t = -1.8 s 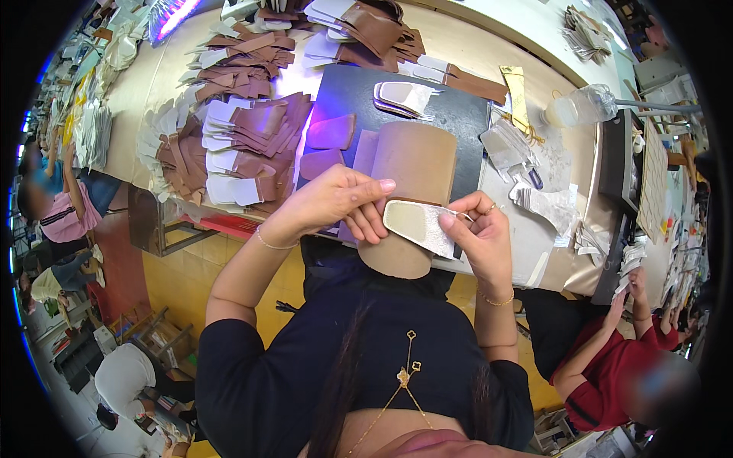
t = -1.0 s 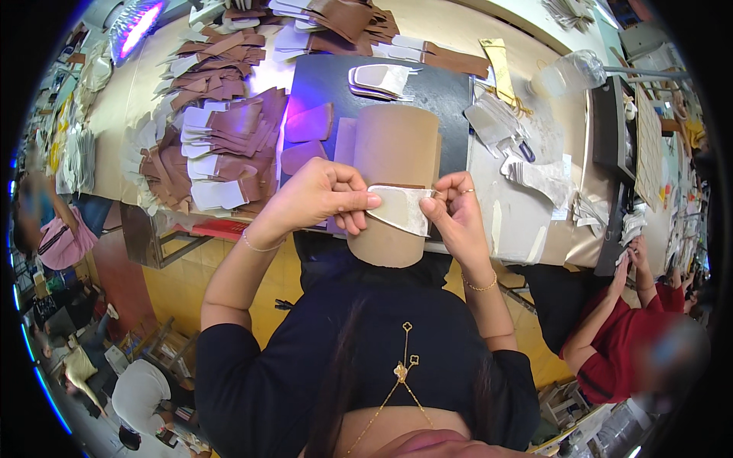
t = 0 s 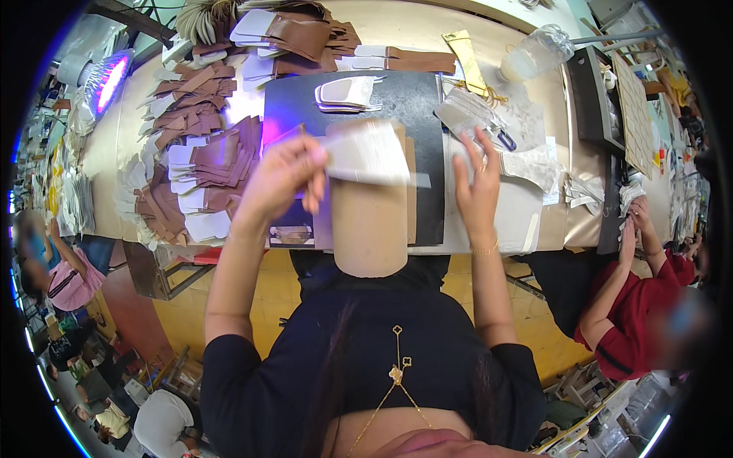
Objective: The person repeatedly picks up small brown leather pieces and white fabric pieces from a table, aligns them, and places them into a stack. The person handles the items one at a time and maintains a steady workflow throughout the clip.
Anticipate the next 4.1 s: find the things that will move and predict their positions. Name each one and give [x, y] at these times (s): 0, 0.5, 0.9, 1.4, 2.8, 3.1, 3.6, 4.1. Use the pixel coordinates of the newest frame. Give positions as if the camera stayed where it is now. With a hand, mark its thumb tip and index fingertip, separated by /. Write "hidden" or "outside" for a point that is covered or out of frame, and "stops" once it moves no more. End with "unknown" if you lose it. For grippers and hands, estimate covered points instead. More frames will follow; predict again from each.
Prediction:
white fabric piece: [369, 155] [343, 96] stops
white fabric piece: hidden [455, 109] [462, 109] [462, 138] [464, 196] [390, 214] [380, 220] [382, 218]
brown leather piece: hidden [292, 145] [292, 145] [290, 145] [376, 214] [355, 215] [361, 200] [370, 197]
left hand: [320, 149]/[322, 164] [291, 128]/[280, 126] [279, 154]/[272, 142] [277, 151]/[266, 141] [368, 204]/[363, 205] [349, 173]/[350, 208] [349, 176]/[350, 212] [355, 214]/[349, 216]
right hand: [455, 160]/[463, 134] [462, 127]/[465, 111] [466, 135]/[470, 127] [467, 135]/[473, 134] [482, 187]/[483, 170] [406, 198]/[404, 187] [389, 204]/[390, 195] [389, 204]/[392, 195]

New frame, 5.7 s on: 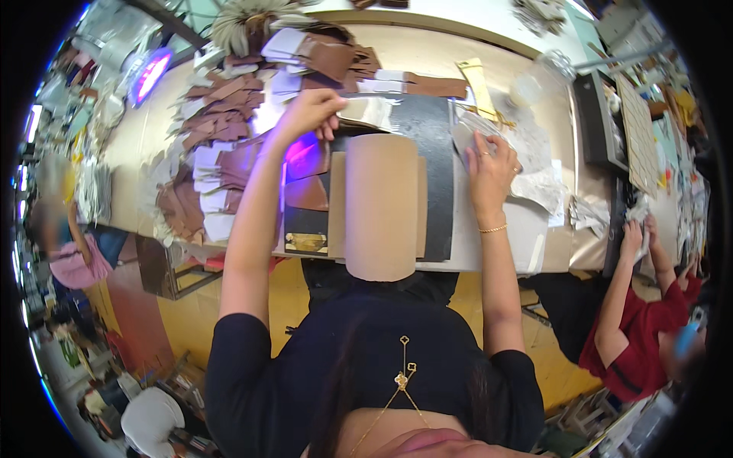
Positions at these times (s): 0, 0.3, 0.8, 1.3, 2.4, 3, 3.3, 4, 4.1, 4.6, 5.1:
white fabric piece: hidden [473, 129] [474, 158] [486, 157] [484, 167] [466, 158] [466, 195] [398, 211] [398, 212] [392, 212] [377, 207]
brown leather piece: hidden [307, 190] [307, 190] [310, 190] [303, 182] [323, 210] [380, 205] [369, 215] [371, 215] [379, 221] [373, 215]
left hand: [346, 99]/[340, 112] [308, 149]/[295, 147] [304, 196]/[295, 180] [304, 195]/[291, 182] [303, 196]/[293, 191] [312, 213]/[303, 207] [376, 188]/[368, 207] [362, 170]/[362, 211] [365, 176]/[362, 211] [372, 201]/[356, 215] [366, 200]/[347, 212]
right hand: [473, 152]/[481, 133] [469, 148]/[475, 141] [476, 151]/[484, 149] [491, 154]/[497, 150] [488, 164]/[495, 158] [474, 173]/[477, 147] [473, 193]/[471, 184] [400, 194]/[404, 193] [400, 195]/[405, 193] [399, 192]/[421, 170] [384, 258]/[389, 178]

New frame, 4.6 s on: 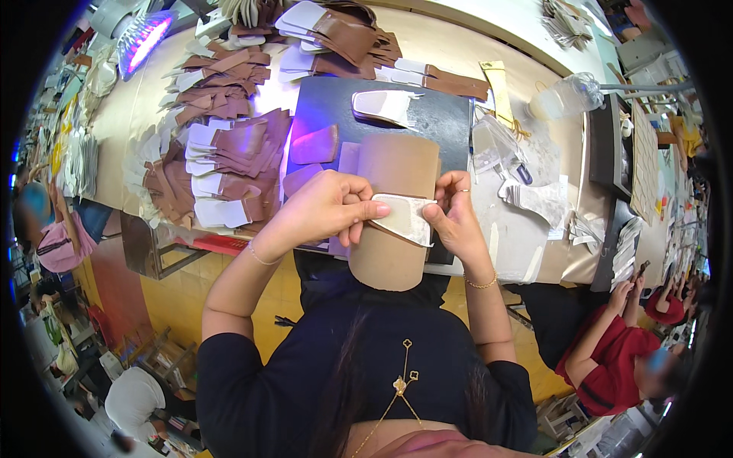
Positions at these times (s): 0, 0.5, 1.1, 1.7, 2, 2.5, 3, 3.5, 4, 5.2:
white fabric piece: [403, 219] [392, 215] [387, 102] stops
white fabric piece: hidden hidden hidden [485, 150] [498, 155] [496, 162] [503, 161] [451, 222] [404, 220] [421, 200]
brown leather piece: [300, 180] [300, 180] [300, 180] [300, 180] [300, 180] [316, 183] [298, 190] [393, 221] [379, 206] hidden
left hand: [386, 208]/[367, 220] [379, 206]/[357, 217] [370, 90]/[350, 108] [308, 184]/[299, 169] [307, 183]/[297, 175] [306, 184]/[295, 177] [301, 190]/[290, 187] [386, 185]/[373, 210] [369, 178]/[368, 216] [373, 204]/[355, 211]
right hand: [415, 201]/[437, 178] [398, 274]/[412, 190] [486, 158]/[504, 146] [485, 157]/[493, 158] [501, 162]/[507, 164] [499, 169]/[506, 168] [515, 171]/[516, 164] [467, 214]/[463, 197] [412, 210]/[412, 197] [362, 291]/[349, 207]

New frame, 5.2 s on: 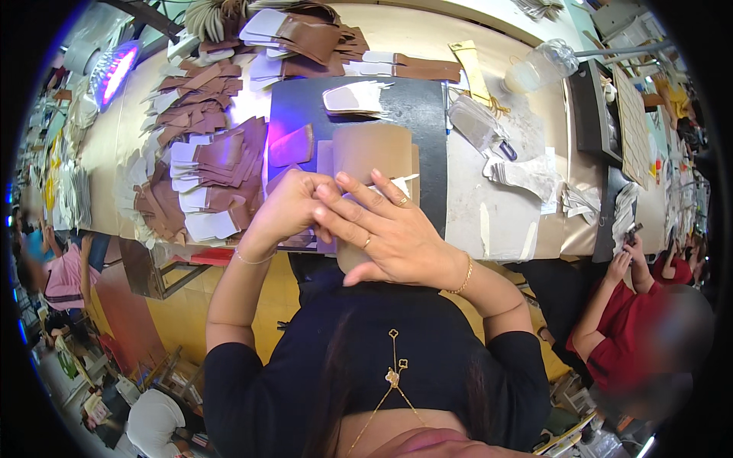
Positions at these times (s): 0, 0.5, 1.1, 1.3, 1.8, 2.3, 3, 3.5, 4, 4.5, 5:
white fabric piece: [399, 188] [380, 204] [353, 102] stops
white fabric piece: hidden hidden [464, 114] [464, 114] [467, 114] [472, 141] [463, 188] [381, 227] [375, 226] [379, 226] [359, 209]
brown leather piece: [268, 196] [268, 196] [268, 196] [268, 196] [283, 193] [274, 211] [374, 246] [299, 246] [303, 259] [346, 248] [344, 223]
left hand: [352, 198]/[336, 208] [349, 195]/[336, 204] [298, 143]/[286, 142] [288, 186]/[279, 172] [287, 185]/[280, 181] [283, 202]/[275, 197] [377, 194]/[370, 196] [343, 175]/[354, 210] [349, 183]/[355, 217] [357, 211]/[342, 224] [355, 200]/[343, 214]
right hand: [350, 285]/[326, 204] [443, 193]/[454, 149] [479, 138]/[477, 115] [479, 138]/[476, 117] [479, 137]/[478, 130] [478, 139]/[478, 129] [483, 179]/[488, 159] [405, 216]/[417, 206] [392, 215]/[407, 207] [391, 216]/[410, 188] [369, 267]/[358, 193]

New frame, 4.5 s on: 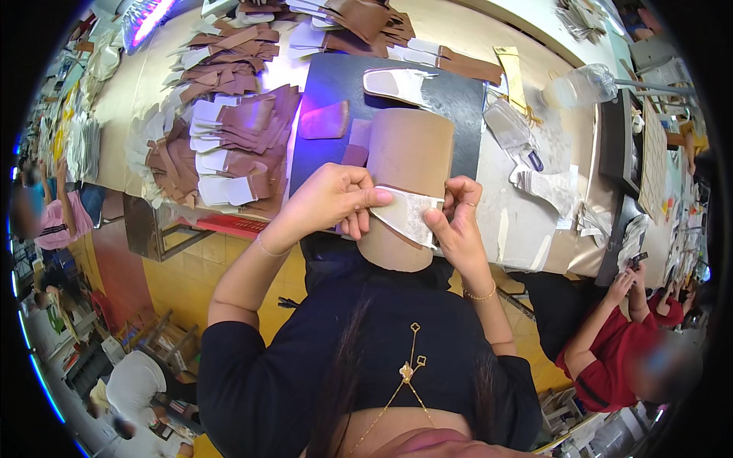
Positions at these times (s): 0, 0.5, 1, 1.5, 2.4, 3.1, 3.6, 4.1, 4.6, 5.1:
white fabric piece: [407, 214] [391, 194] [412, 79] [397, 86] stops
brown leather piece: [397, 231] [386, 208] hidden hidden hidden hidden hidden hidden hidden hidden
white fabric piece: hidden hidden hidden [499, 117] [504, 131] [520, 139] [520, 156] [435, 206] [426, 207] [421, 207]
brown leather piece: [324, 120] [324, 120] [324, 120] [324, 120] [329, 120] [325, 125] [416, 210] [392, 202] [398, 188] [412, 187]
left hand: [387, 195]/[369, 206] [387, 184]/[372, 196] [383, 70]/[371, 93] [317, 120]/[309, 110] [318, 123]/[306, 114] [331, 142]/[325, 138] [413, 183]/[402, 178] [395, 159]/[386, 196] [396, 163]/[388, 199] [398, 198]/[387, 202]
right hand: [422, 206]/[442, 181] [397, 255]/[395, 177] [511, 149]/[519, 128] [513, 138]/[513, 125] [513, 139]/[517, 134] [526, 145]/[514, 133] [529, 169]/[530, 159] [461, 198]/[467, 201] [449, 198]/[457, 201] [442, 198]/[453, 201]

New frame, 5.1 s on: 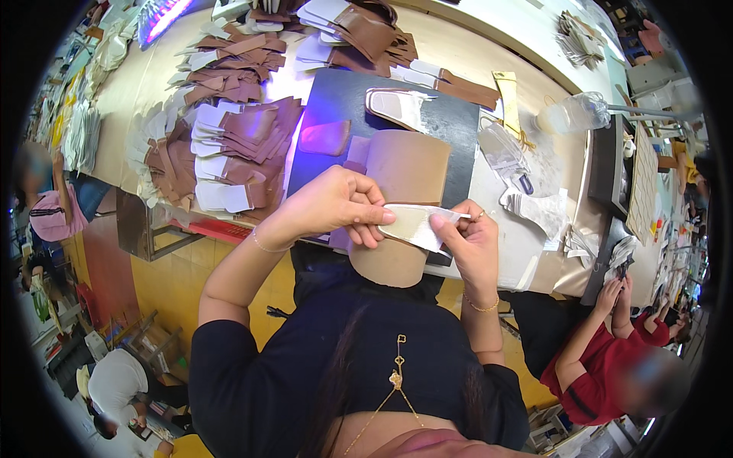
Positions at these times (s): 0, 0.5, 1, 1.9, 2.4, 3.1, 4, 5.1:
white fabric piece: [413, 226] [398, 221] [408, 221] [398, 105] stops
brown leather piece: [407, 206] [391, 235] [411, 202] hidden hidden hidden hidden hidden
white fabric piece: hidden hidden hidden [496, 138] [494, 151] [502, 155] [448, 220] [412, 224]
brown leather piece: [325, 137] [325, 137] [325, 137] [325, 137] [332, 141] [316, 137] [391, 230] [395, 241]
left hand: [392, 216]/[381, 219] [382, 211]/[369, 215] [380, 205]/[367, 210] [331, 146]/[328, 133] [333, 139]/[327, 133] [327, 142]/[319, 136] [393, 200]/[387, 209] [387, 214]/[382, 215]
right hand: [435, 217]/[444, 221] [407, 275]/[417, 206] [476, 251]/[468, 197] [501, 161]/[504, 148] [505, 157]/[507, 153] [508, 178]/[513, 161] [468, 215]/[469, 201] [428, 211]/[426, 202]

